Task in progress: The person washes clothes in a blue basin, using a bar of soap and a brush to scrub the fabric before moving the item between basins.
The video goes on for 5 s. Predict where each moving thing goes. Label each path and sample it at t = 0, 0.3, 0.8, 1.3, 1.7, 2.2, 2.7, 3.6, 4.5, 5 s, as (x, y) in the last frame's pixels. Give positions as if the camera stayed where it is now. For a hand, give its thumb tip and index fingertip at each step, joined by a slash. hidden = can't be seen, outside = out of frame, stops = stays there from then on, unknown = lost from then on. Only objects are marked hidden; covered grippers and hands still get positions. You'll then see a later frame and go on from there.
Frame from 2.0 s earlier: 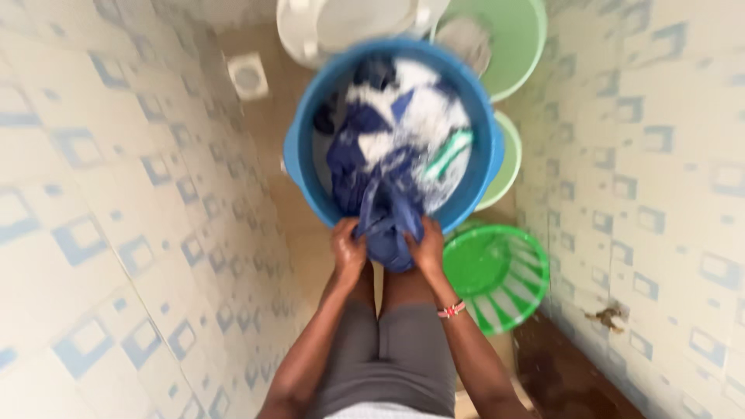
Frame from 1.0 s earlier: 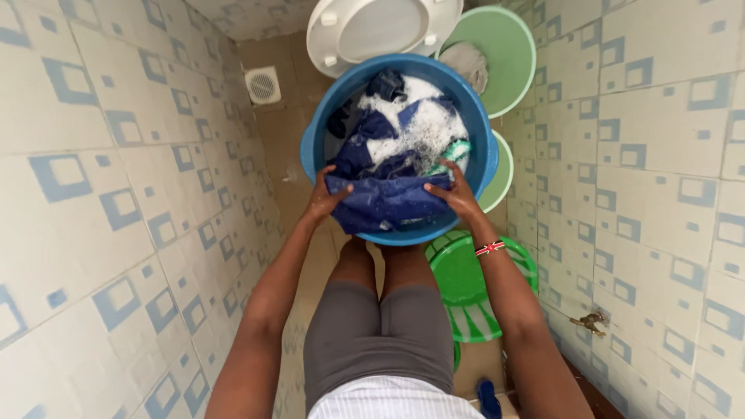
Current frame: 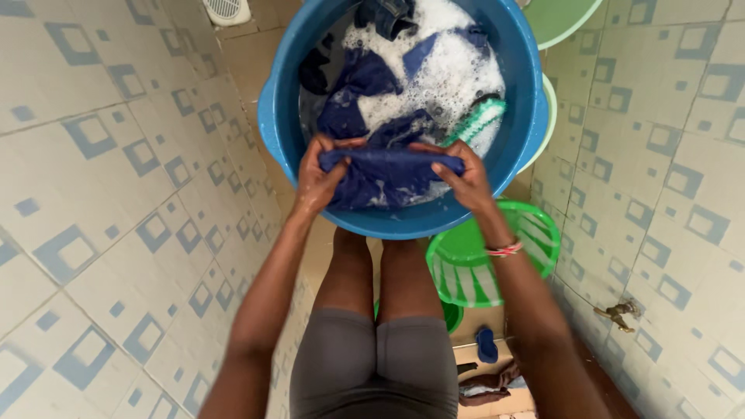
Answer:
blue jeans: (387, 170) (377, 158) (363, 163) (383, 152) (387, 159) (383, 157) (368, 150) (387, 153) (394, 148) (389, 139)
left hand: (349, 160)/(338, 155) (365, 153)/(369, 145) (387, 160)/(383, 178) (374, 134)/(359, 127) (373, 132)/(361, 119) (368, 130)/(363, 120) (391, 126)/(396, 125) (379, 122)/(363, 109) (381, 138)/(369, 132) (371, 118)/(370, 85)
right hand: (438, 164)/(448, 164) (403, 154)/(412, 140) (393, 151)/(392, 155) (409, 117)/(422, 112) (406, 106)/(420, 98) (414, 141)/(418, 124) (410, 92)/(411, 111) (418, 112)/(427, 104) (420, 114)/(437, 111) (432, 105)/(449, 102)

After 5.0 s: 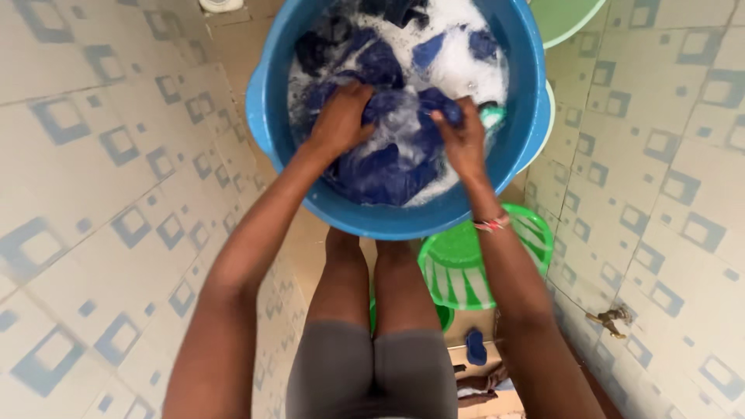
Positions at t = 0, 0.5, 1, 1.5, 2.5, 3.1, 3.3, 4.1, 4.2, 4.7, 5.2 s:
blue jeans: (390, 149) (391, 176) (384, 184) (393, 186) (391, 186) (383, 186) (364, 186) (379, 195) (380, 200) (393, 184) (385, 176)
left hand: (373, 128)/(373, 96) (384, 228)/(377, 184) (364, 209)/(372, 198) (389, 174)/(405, 179) (406, 189)/(413, 182) (406, 209)/(413, 193) (373, 181)/(389, 172) (346, 179)/(382, 177) (349, 170)/(379, 165) (398, 200)/(397, 186) (357, 179)/(388, 191)
right hand: (433, 116)/(450, 114) (424, 197)/(424, 187) (385, 243)/(416, 217) (380, 230)/(384, 219) (411, 208)/(426, 200) (406, 209)/(410, 185) (362, 252)/(367, 239) (416, 203)/(421, 172) (399, 230)/(411, 191) (425, 196)/(454, 193) (410, 195)/(404, 175)

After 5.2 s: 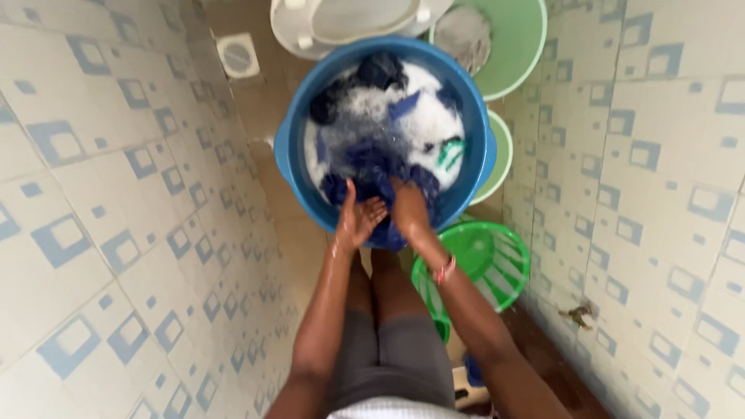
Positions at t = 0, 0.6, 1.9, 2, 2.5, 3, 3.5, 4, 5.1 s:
blue jeans: (378, 186) (368, 180) (403, 193) (396, 200) (361, 194) (353, 190) (347, 190) (369, 178) (355, 161)
yellow bar of soap: hidden hidden hidden hidden hidden hidden hidden (430, 150) (427, 223)
left hand: (355, 188)/(381, 199) (405, 217)/(399, 202) (360, 183)/(388, 195) (357, 178)/(385, 189) (323, 175)/(320, 170) (401, 181)/(385, 160) (391, 202)/(375, 189) (406, 217)/(394, 211) (304, 179)/(300, 169)
right hand: (399, 201)/(394, 185) (380, 194)/(403, 167) (363, 204)/(375, 194) (343, 240)/(353, 228) (409, 191)/(424, 184) (369, 222)/(375, 200) (407, 147)/(416, 136) (417, 157)/(421, 141) (417, 205)/(421, 203)

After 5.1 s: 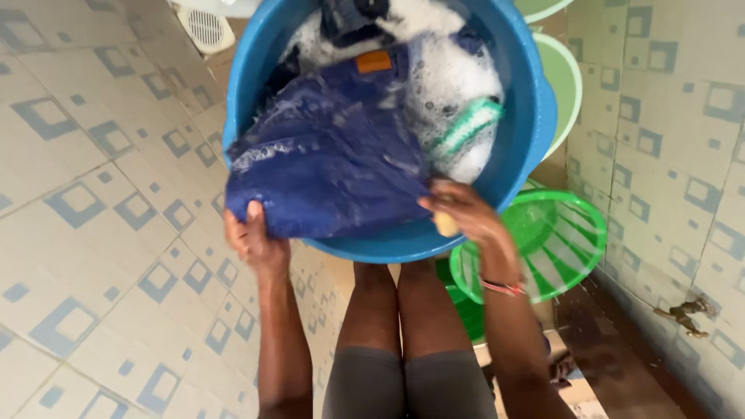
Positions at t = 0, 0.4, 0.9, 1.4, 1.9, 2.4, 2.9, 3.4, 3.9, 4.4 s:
blue jeans: (332, 161) (377, 177) (377, 175) (385, 178) (361, 173) (355, 184) (360, 166) (358, 187) (347, 199) (337, 194)
yellow bar of soap: (445, 222) (483, 237) (337, 226) (361, 174) (469, 191) (376, 173) (373, 220) (383, 182) (400, 148) (423, 124)
left hand: (256, 207)/(252, 192) (318, 199)/(314, 194) (310, 201)/(326, 186) (329, 214)/(349, 205) (302, 196)/(312, 201) (306, 241)/(326, 228) (329, 214)/(328, 190) (356, 187)/(374, 176) (325, 208)/(336, 198) (262, 233)/(257, 221)
right hand: (429, 200)/(434, 195) (466, 246)/(471, 225) (334, 231)/(347, 202) (341, 186)/(351, 168) (449, 178)/(467, 166) (357, 183)/(376, 163) (356, 234)/(362, 205) (350, 186)/(372, 169) (384, 145)/(399, 130) (416, 130)/(424, 108)

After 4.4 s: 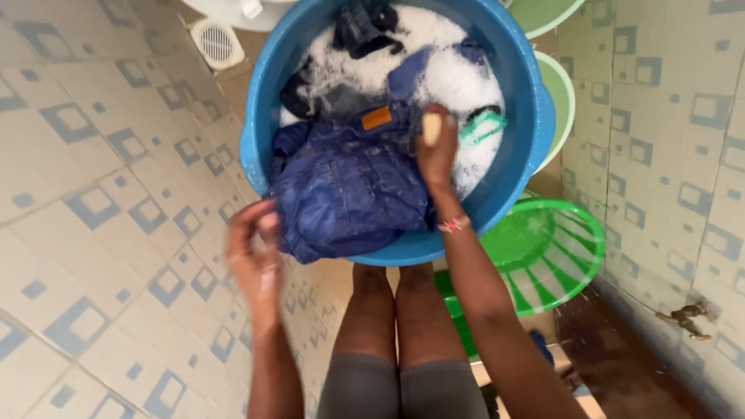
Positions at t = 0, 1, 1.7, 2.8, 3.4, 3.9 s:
blue jeans: (349, 186) (345, 184) (333, 172) (346, 202) (351, 201) (357, 211)
yellow bar of soap: (432, 128) (427, 214) (421, 247) (376, 253) (382, 263) (386, 238)
left hand: (274, 220)/(270, 209) (395, 250)/(400, 244) (353, 210)/(367, 191) (339, 274)/(354, 252) (338, 271)/(353, 252) (346, 275)/(361, 256)
right hand: (424, 134)/(434, 112) (414, 226)/(430, 193) (401, 246)/(420, 219) (362, 242)/(368, 223) (367, 266)/(371, 243) (374, 244)/(377, 224)

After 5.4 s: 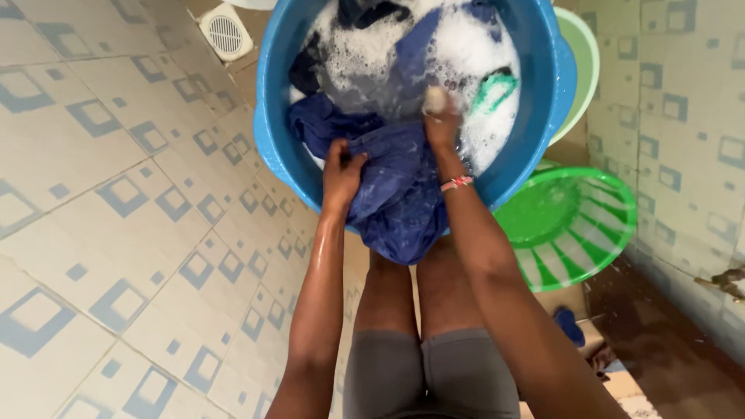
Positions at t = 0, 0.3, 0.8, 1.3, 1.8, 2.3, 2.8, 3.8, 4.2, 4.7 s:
blue jeans: (382, 180) (381, 166) (372, 188) (364, 211) (357, 219) (358, 220) (361, 212) (343, 170) (349, 168) (354, 174)
yellow bar of soap: (435, 100) (362, 185) (376, 190) (372, 172) (365, 189) (387, 150) (383, 138) (429, 55) (429, 55) hidden
green and white scrub brush: (494, 92) (494, 92) (494, 92) (494, 92) (494, 92) (494, 92) (494, 92) (494, 92) (475, 98) (472, 147)
left hand: (365, 156)/(351, 148) (339, 168)/(367, 157) (314, 219)/(344, 202) (290, 256)/(329, 236) (279, 269)/(318, 250) (277, 286)/(327, 264) (277, 282)/(331, 258) (246, 167)/(240, 149) (322, 190)/(304, 179) (324, 182)/(333, 179)
right hand: (428, 105)/(440, 82) (362, 189)/(367, 174) (355, 208)/(360, 190) (358, 187)/(357, 172) (355, 178)/(347, 150) (380, 132)/(385, 130) (374, 128)/(379, 113) (451, 142)/(477, 130) (450, 109)/(472, 103) (484, 143)/(475, 130)

